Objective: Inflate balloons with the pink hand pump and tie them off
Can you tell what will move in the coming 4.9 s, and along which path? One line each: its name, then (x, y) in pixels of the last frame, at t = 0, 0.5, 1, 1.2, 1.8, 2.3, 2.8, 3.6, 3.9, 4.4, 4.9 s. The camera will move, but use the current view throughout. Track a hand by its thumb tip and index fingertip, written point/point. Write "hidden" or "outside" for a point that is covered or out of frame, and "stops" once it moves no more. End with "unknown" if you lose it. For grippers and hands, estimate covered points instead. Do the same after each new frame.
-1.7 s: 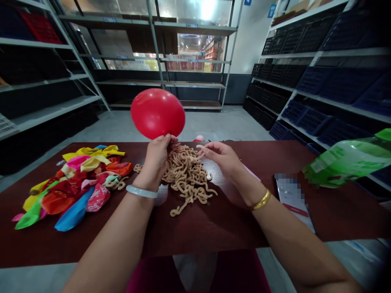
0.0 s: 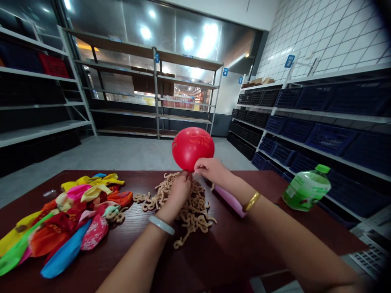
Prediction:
inflated red Hello Kitty balloon: (193, 149) (189, 146) (210, 143) (189, 142) (191, 151) (190, 144) (189, 142) (188, 143) (195, 144) (197, 147) (187, 139)
beige curved balloon tie clip: hidden (181, 169) (184, 169) (184, 169) (188, 176) (196, 180) (198, 178) (202, 178) (201, 179) (203, 181) (202, 176)
left hand: (192, 174)/(194, 177) (188, 170)/(185, 174) (189, 168)/(182, 175) (189, 167)/(183, 174) (191, 174)/(192, 177) (195, 178)/(198, 178) (198, 176)/(201, 180) (199, 176)/(201, 180) (201, 178)/(203, 182) (203, 180)/(206, 182) (202, 175)/(202, 181)
right hand: (196, 170)/(196, 172) (187, 168)/(191, 176) (183, 171)/(183, 177) (187, 172)/(188, 175) (191, 174)/(188, 178) (198, 174)/(198, 175) (203, 174)/(201, 176) (205, 174)/(203, 174) (203, 175)/(203, 174) (205, 176)/(207, 178) (207, 173)/(204, 175)

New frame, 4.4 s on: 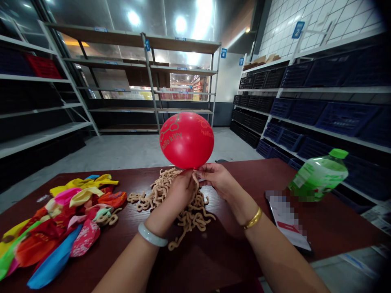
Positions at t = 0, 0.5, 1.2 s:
inflated red Hello Kitty balloon: (187, 141) (174, 133) (176, 135)

